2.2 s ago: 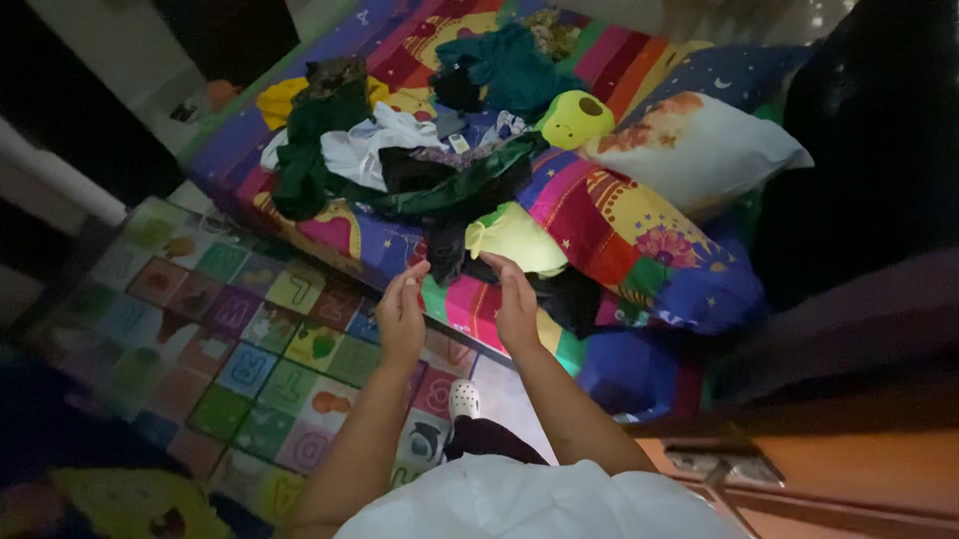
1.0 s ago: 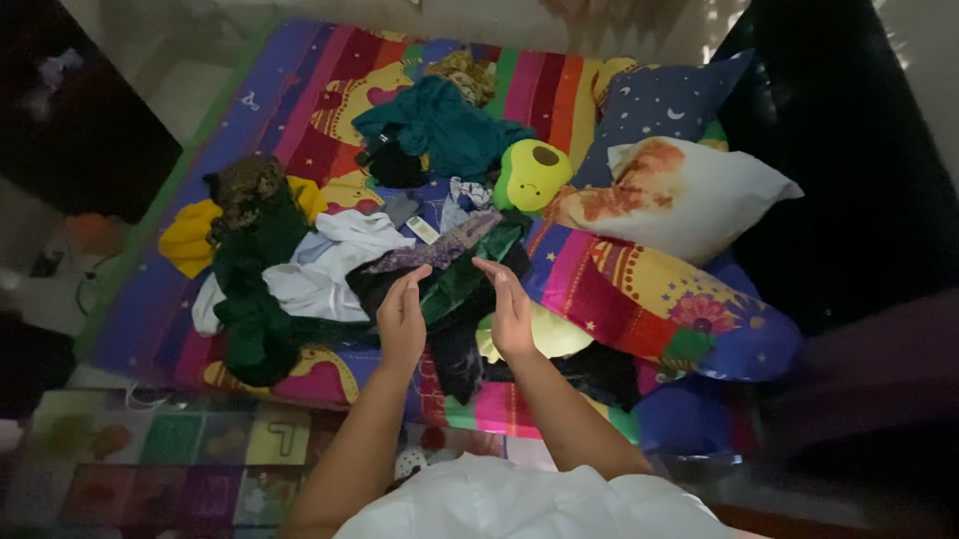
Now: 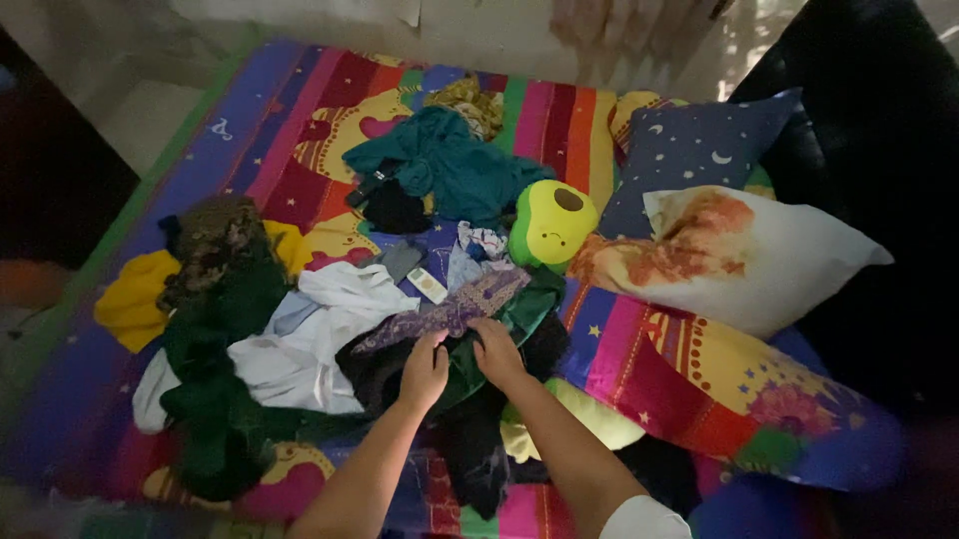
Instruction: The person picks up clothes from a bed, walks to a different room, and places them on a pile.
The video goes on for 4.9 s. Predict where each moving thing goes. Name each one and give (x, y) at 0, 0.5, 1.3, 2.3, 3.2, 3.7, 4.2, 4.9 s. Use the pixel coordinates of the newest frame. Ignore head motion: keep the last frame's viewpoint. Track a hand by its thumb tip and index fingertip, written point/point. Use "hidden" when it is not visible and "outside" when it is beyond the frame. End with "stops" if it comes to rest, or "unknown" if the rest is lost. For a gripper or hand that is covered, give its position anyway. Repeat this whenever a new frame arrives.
dark green satin scarf: (465, 367) (474, 359) (448, 313) (447, 325) (450, 291) (442, 342) (460, 322) (432, 292)
left hand: (442, 346)/(443, 331) (454, 343)/(457, 330) (448, 334)/(449, 326) (416, 309)/(379, 270) (436, 265)/(402, 227) (435, 345)/(415, 296) (444, 334)/(432, 297) (411, 288)/(362, 248)
right hand: (475, 341)/(470, 322) (501, 333)/(501, 329) (478, 305)/(473, 298) (498, 340)/(497, 324) (456, 402)/(463, 389) (483, 335)/(484, 301) (484, 356)/(497, 300) (494, 397)/(506, 380)

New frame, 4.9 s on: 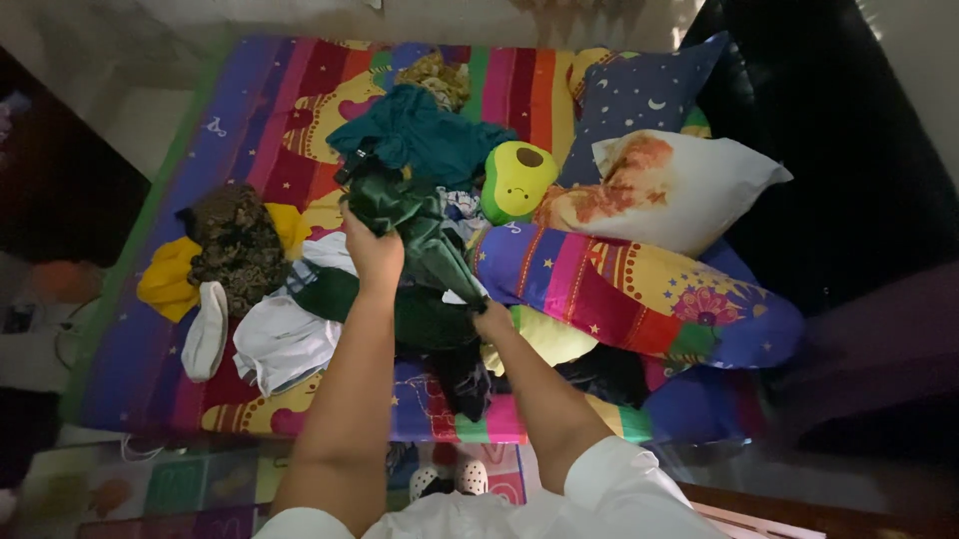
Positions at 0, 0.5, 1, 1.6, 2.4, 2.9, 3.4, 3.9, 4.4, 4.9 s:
dark green satin scarf: (411, 228) (414, 252) (424, 243) (416, 245) (429, 269) (432, 265) (482, 286) (658, 395) outside outside
left hand: (389, 216)/(351, 191) (448, 288)/(407, 243) (410, 231)/(401, 218) (404, 266)/(369, 235) (414, 251)/(411, 248) (412, 258)/(399, 249) (469, 287)/(459, 277) (645, 388)/(637, 371) outside outside
right hand: (470, 309)/(480, 297) (432, 252)/(434, 225) (427, 302)/(455, 245) (452, 245)/(446, 250) (439, 277)/(443, 231) (428, 262)/(436, 243) (482, 293)/(487, 275) (661, 403)/(673, 381) outside outside

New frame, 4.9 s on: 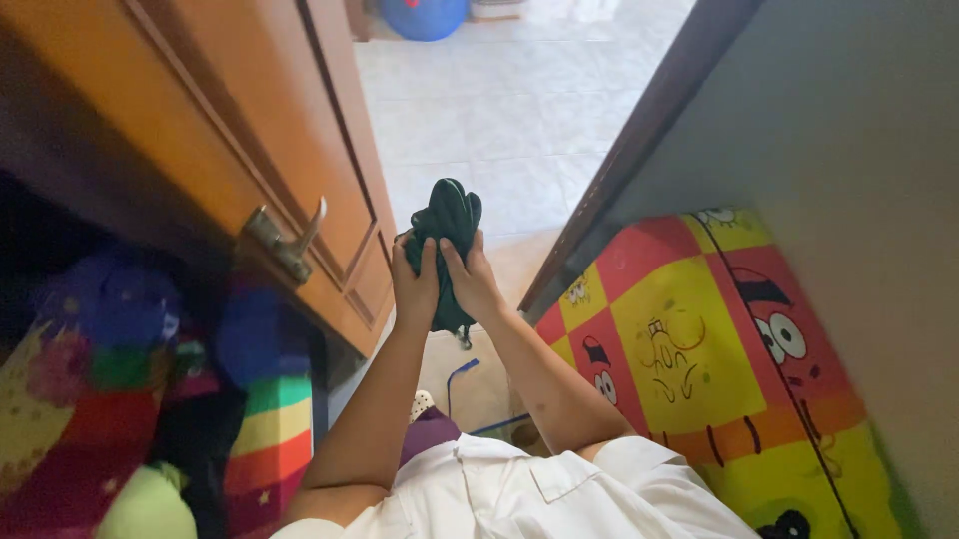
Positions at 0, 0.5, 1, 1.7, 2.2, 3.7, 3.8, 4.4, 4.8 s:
dark green satin scarf: (447, 240) (438, 154) (463, 74) outside outside outside outside outside outside
left hand: (430, 242)/(417, 230) (427, 149)/(419, 144) (452, 67)/(445, 65) outside outside outside outside outside outside
right hand: (446, 241)/(456, 226) (439, 151)/(447, 138) (464, 68)/(470, 60) outside outside outside outside outside outside

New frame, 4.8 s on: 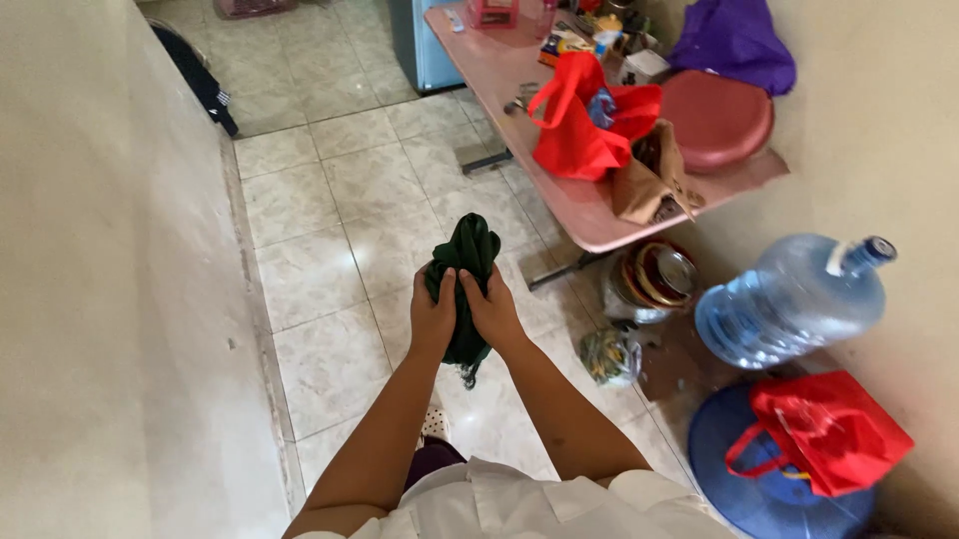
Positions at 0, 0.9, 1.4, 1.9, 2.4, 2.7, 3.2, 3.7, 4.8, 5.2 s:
dark green satin scarf: (465, 277) (399, 91) (375, 21) outside outside outside outside outside outside outside
left hand: (451, 272)/(440, 262) (386, 80)/(381, 86) (367, 13)/(360, 16) outside outside outside outside outside outside outside
right hand: (464, 273)/(470, 255) (397, 86)/(397, 78) (375, 13)/(371, 11) outside outside outside outside outside outside outside

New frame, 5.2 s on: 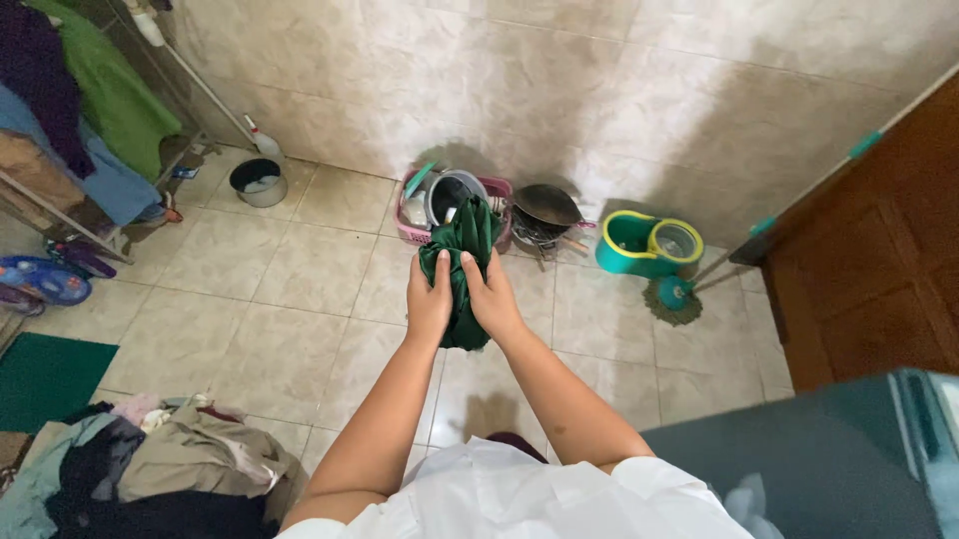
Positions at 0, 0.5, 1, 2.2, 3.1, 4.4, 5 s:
dark green satin scarf: (460, 262) (414, 170) (342, 128) (95, 82) outside outside (51, 534)
left hand: (443, 254)/(443, 250) (396, 142)/(394, 144) (317, 86)/(317, 91) (52, 22)/(47, 29) outside outside outside
right hand: (466, 257)/(468, 236) (413, 137)/(412, 126) (331, 78)/(326, 74) (61, 8)/(48, 10) outside outside outside

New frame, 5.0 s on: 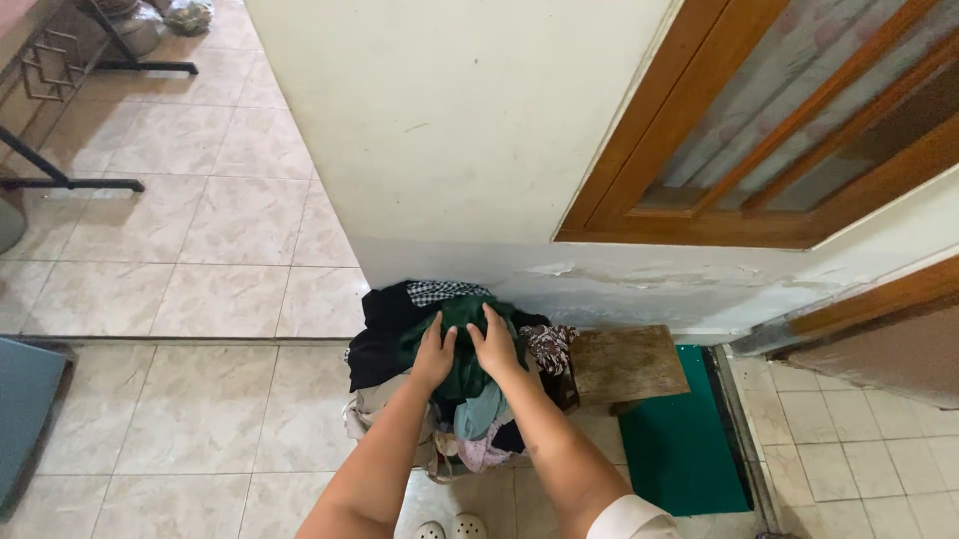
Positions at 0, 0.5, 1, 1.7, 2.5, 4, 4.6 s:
left hand: (453, 329)/(438, 312) (453, 333)/(455, 324) (456, 374)/(467, 360) (437, 429)/(454, 406) (308, 508)/(330, 470) outside outside
right hand: (469, 325)/(486, 302) (469, 331)/(474, 318) (508, 371)/(488, 361) (520, 424)/(487, 409) (387, 463)/(356, 460) outside outside

